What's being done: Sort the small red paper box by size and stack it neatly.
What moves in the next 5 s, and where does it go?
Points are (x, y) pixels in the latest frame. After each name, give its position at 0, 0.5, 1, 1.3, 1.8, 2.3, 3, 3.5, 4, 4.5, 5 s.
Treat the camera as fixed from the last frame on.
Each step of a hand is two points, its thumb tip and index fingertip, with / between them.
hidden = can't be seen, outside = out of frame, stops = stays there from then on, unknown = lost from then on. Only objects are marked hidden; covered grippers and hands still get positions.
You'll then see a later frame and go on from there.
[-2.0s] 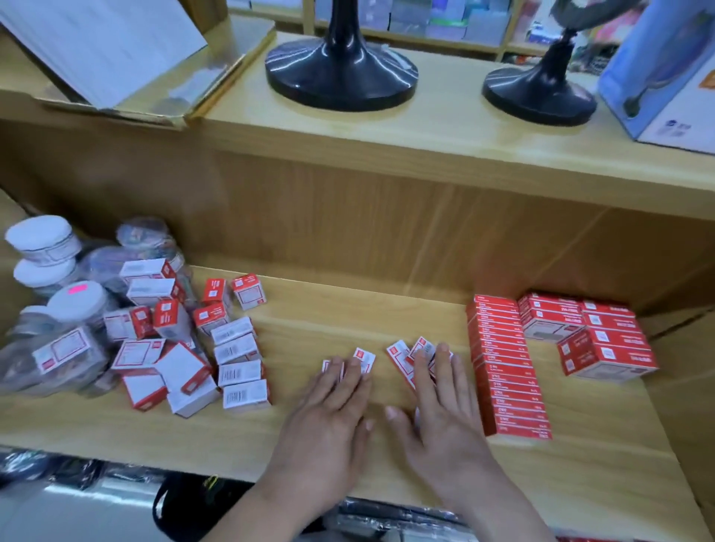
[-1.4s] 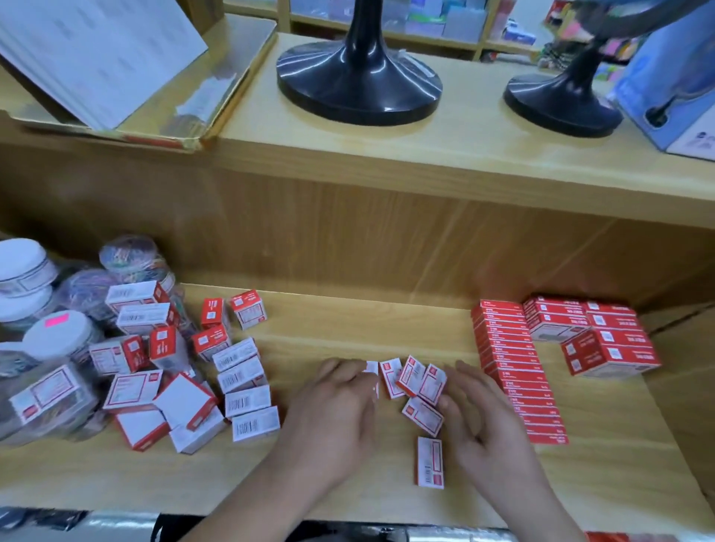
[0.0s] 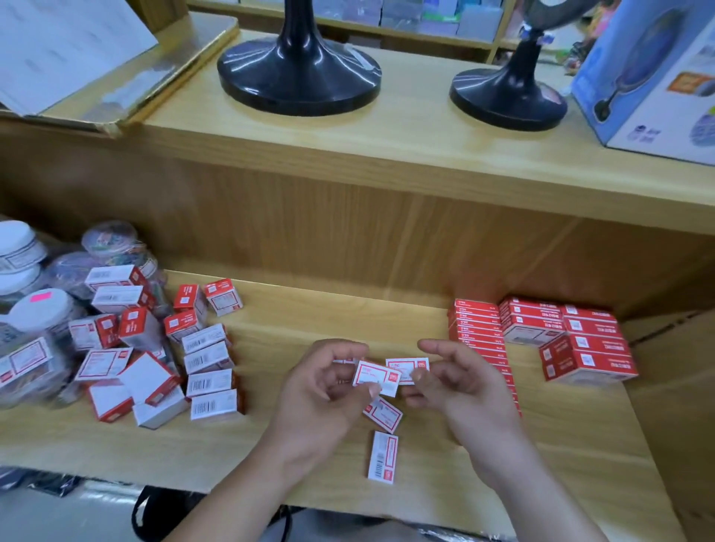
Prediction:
small red and white staple box: (377, 378) (398, 369) (426, 320) (438, 313) stops
small red and white staple box: (408, 370) (401, 356) (427, 313) (438, 304) stops
small red and white staple box: (351, 362) (351, 362) (351, 362) (351, 362) (351, 362) (351, 362) (356, 377) (357, 373) (362, 393) (382, 394) (421, 330)
small red and white staple box: (383, 413) (383, 413) (383, 413) (383, 413) (383, 413) (382, 407) (393, 398) (416, 375) (390, 386) (387, 385) (420, 324)
left hand: (374, 386)/(365, 351) (399, 380)/(388, 342) (420, 331)/(422, 314) (429, 317)/(421, 318) (433, 313)/(419, 312) (327, 377)/(326, 355) (355, 389)/(351, 362) (355, 372)/(366, 352) (362, 391)/(366, 372) (376, 396)/(377, 370) (413, 334)/(411, 325)
right hand: (416, 374)/(420, 351) (411, 383)/(407, 352) (478, 337)/(471, 323) (478, 328)/(472, 317) (473, 339)/(466, 331) (384, 422)/(384, 394) (391, 409)/(396, 397) (405, 391)/(406, 365) (406, 400)/(387, 385) (388, 410)/(379, 389) (446, 344)/(439, 339)

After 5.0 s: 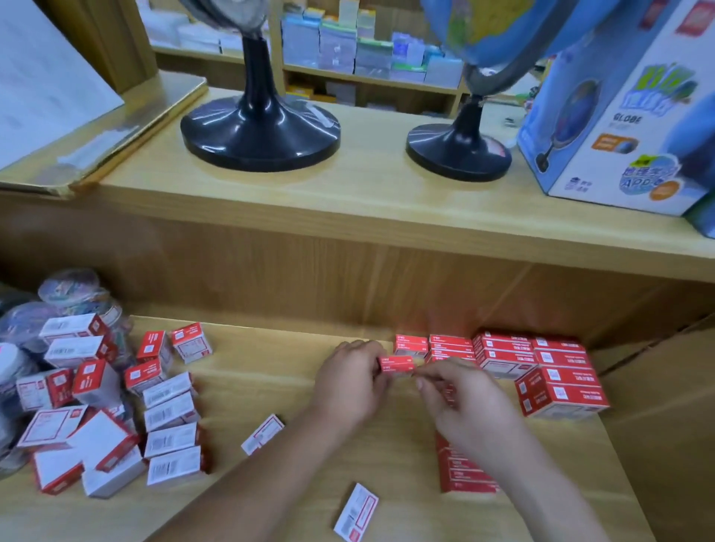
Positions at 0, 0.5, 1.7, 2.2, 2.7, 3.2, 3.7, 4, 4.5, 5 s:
small red and white staple box: (397, 368) (413, 359) stops
small red and white staple box: (397, 361) (412, 352) stops
small red and white staple box: (355, 513) (355, 513) (380, 493) (370, 494) (376, 490) (337, 479) (347, 463) stops
small red and white staple box: (305, 418) (305, 418) (305, 484) (291, 504) (296, 526) (310, 505) (322, 484) stops
small red and white staple box: (263, 435) (263, 435) (263, 435) (263, 435) (263, 435) (279, 452) (298, 471) (303, 484) (284, 490) (308, 500)
left hand: (389, 372)/(387, 363) (406, 363)/(392, 367) (313, 486)/(316, 461) (300, 496)/(304, 472) (306, 501)/(309, 478) (299, 469)/(298, 444) (301, 499)/(309, 454) (297, 492)/(305, 446) (286, 498)/(316, 460) (305, 499)/(312, 489)
right hand: (420, 383)/(414, 377) (429, 392)/(424, 391) (365, 518)/(374, 479) (367, 522)/(385, 482) (378, 501)/(389, 487) (336, 510)/(333, 479) (343, 486)/(353, 466) (347, 495)/(357, 459) (348, 489)/(354, 462) (352, 490)/(361, 458)

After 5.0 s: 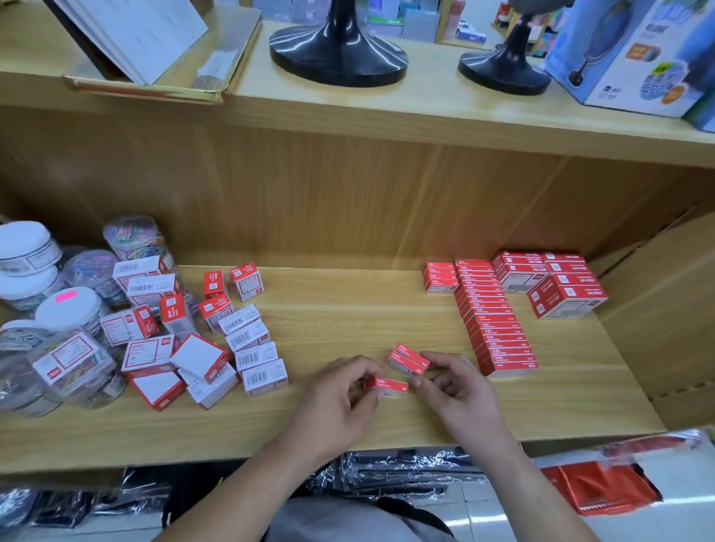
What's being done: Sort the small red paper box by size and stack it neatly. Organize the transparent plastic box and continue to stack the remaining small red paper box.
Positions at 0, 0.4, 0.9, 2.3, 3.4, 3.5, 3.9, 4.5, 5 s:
small red and white staple box: (410, 356) (415, 352) (416, 326) hidden (402, 289) (402, 289) (402, 289) (402, 289) hidden
small red and white staple box: (406, 363) (410, 360) (418, 333) hidden (403, 295) (403, 295) (403, 295) (403, 295) hidden
small red and white staple box: (389, 386) (403, 373) (410, 348) hidden (405, 304) (405, 304) (405, 304) (405, 304) hidden
row of red boxes with white barcode sides: (254, 346) (254, 346) (254, 346) (254, 346) (236, 336) (258, 326) (302, 311) stops
pile of red and white paper boxes: (173, 330) (173, 330) (173, 330) (173, 330) (173, 330) (178, 325) (238, 302) (242, 286) (259, 282)
wide white-lidded jar with pink sticker: (68, 313) (68, 313) (68, 313) (68, 313) (68, 313) (68, 313) (68, 313) (115, 298) (157, 304)
clear tub of silver clips: (70, 364) (70, 364) (70, 364) (70, 364) (104, 351) (119, 347) (200, 317) (207, 333) (225, 379)
clear tub of silver clips: (20, 386) (20, 386) (20, 386) (20, 386) outside outside (65, 339) outside outside
left hand: (379, 392)/(387, 381) (398, 382)/(394, 335) (406, 357)/(397, 336) (419, 330)/(411, 304) (129, 403)/(80, 336) (143, 400)/(98, 333) (216, 364)/(196, 297) (144, 324)/(102, 262) (86, 340)/(100, 296)
right hand: (414, 383)/(419, 357) (407, 386)/(418, 356) (428, 354)/(430, 323) (439, 300)/(429, 287) (216, 366)/(222, 315) (236, 362)/(245, 302) (214, 382)/(221, 307) (194, 341)/(194, 274) (137, 316)/(131, 267)

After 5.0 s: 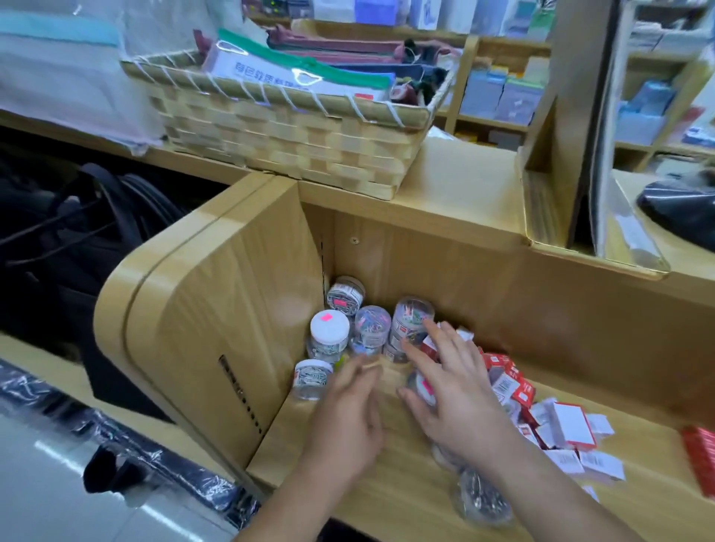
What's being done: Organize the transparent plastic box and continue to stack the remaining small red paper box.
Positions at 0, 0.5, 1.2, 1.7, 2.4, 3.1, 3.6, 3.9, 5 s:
pile of red and white paper boxes: (517, 397) (497, 377) stops
small white-lidded jar of clips: (345, 296) (345, 296) (345, 296) (345, 296) (345, 296) (345, 296) (337, 296) (335, 306) (370, 418)
small white-lidded jar with pink sticker: (328, 331) (328, 331) (328, 331) (328, 331) (335, 338) (386, 379) (379, 374) stops
small clear jar of silver clips: (325, 353) (325, 353) (325, 353) (325, 353) (332, 366) (340, 372) (331, 379) (343, 387) (343, 387)
small white-lidded jar of clips: (313, 379) (389, 415) (425, 442) (416, 455) stops
left hand: (364, 400)/(384, 365) (356, 423)/(364, 405) (413, 459)/(416, 408) (432, 510)/(419, 457) (335, 383)/(332, 346) (343, 393)/(348, 368) (321, 372)/(321, 348) (323, 376)/(323, 353) (328, 401)/(328, 374)
right hand: (404, 391)/(405, 344) (382, 406)/(385, 384) (426, 459)/(439, 408) (449, 436)/(453, 408) (342, 366)/(333, 333) (388, 416)/(392, 390) (327, 297)/(335, 282) (330, 308)/(334, 285) (383, 447)/(372, 427)

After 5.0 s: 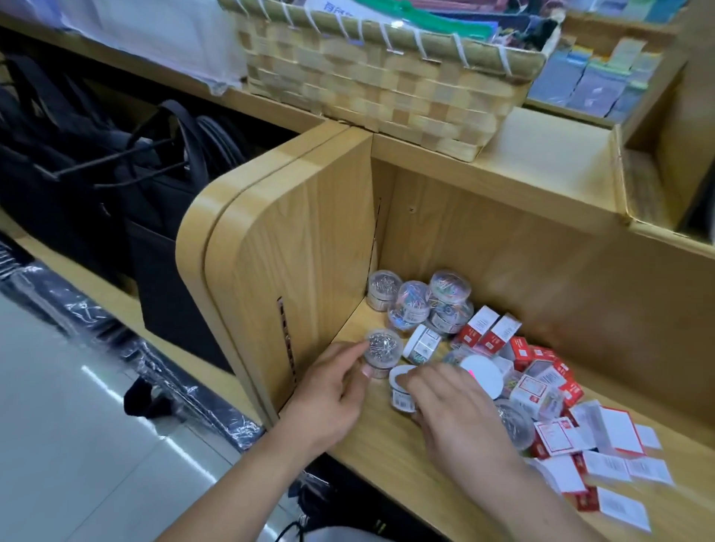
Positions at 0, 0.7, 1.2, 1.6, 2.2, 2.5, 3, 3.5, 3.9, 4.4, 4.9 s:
small white-lidded jar of clips: (406, 388) (427, 392) stops
clear jar of colored clips: (413, 300) (413, 300) (413, 301) (419, 299) (395, 291) (385, 285) (387, 278) stops
clear jar of colored clips with pink sticker: (449, 291) (447, 286) hidden hidden hidden hidden (455, 304) (455, 304) (455, 304) (454, 309) (461, 303)
small clear jar of silver clips: (383, 289) (384, 284) (367, 319) (367, 320) (367, 322) (363, 329) (359, 331) (361, 330) (358, 330) (358, 329) hidden
left hand: (367, 364)/(369, 339) (410, 309)/(405, 280) (387, 340)/(381, 337) (408, 340)/(410, 322) (372, 335)/(372, 320) (365, 342)/(364, 321) (363, 351)/(361, 320) (362, 350)/(361, 321) (360, 352)/(359, 326) (400, 364)/(405, 348) (395, 355)/(401, 345)
right hand: (415, 417)/(408, 396) (424, 331)/(432, 310) (421, 323)/(418, 316) (426, 318)/(423, 306) (396, 324)/(403, 296) (397, 317)/(402, 297) (367, 320)/(371, 310) (363, 309)/(361, 328) (371, 320)/(374, 318) (446, 328)/(458, 307) (448, 318)/(461, 296)

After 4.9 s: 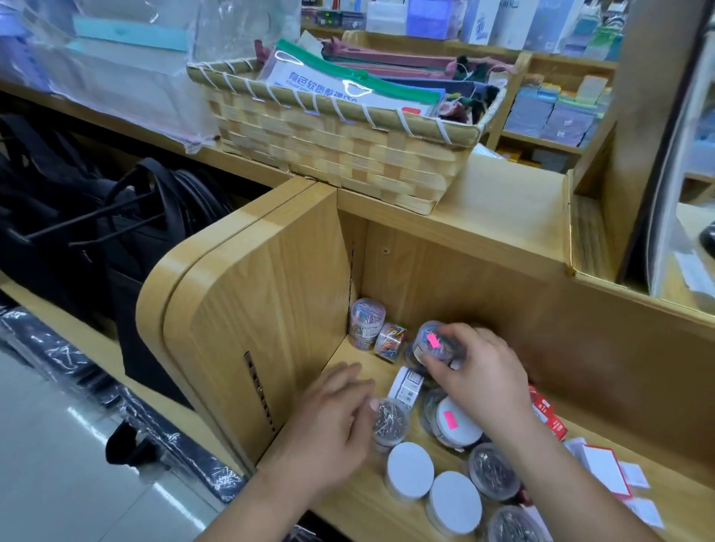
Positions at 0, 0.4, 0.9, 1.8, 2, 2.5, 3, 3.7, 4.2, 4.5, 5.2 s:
clear jar of colored clips with pink sticker: (436, 343) (454, 352) (453, 348) (404, 346) (368, 346) (346, 344) stops
small clear jar of silver clips: hidden hidden hidden (351, 395) (349, 397) (339, 402) hidden hidden (323, 418) (318, 433) (340, 431)
clear jar of colored clips: (390, 341) (392, 338) (389, 346) (346, 361) stops
clear jar of colored clips: (414, 356) (414, 356) (414, 356) (414, 356) (414, 356) (414, 356) (414, 356) (412, 364) (375, 351) (338, 385) (330, 388)
left hand: (371, 401)/(378, 388) (404, 349)/(373, 358) (402, 352)/(373, 356) (357, 392)/(349, 383) (347, 412)/(341, 383) (337, 414)/(331, 388) (372, 397)/(376, 383) (375, 420)/(370, 404) (328, 448)/(332, 416) (314, 466)/(325, 439) (322, 481)/(346, 445)
right hand: (425, 358)/(437, 335) (444, 368)/(460, 348) (444, 362)/(458, 341) (392, 361)/(405, 338) (358, 362)/(371, 337) (337, 362)/(365, 339) (425, 351)/(428, 345) (398, 372)/(406, 353) (371, 365)/(381, 339) (331, 402)/(341, 374) (419, 365)/(410, 358)

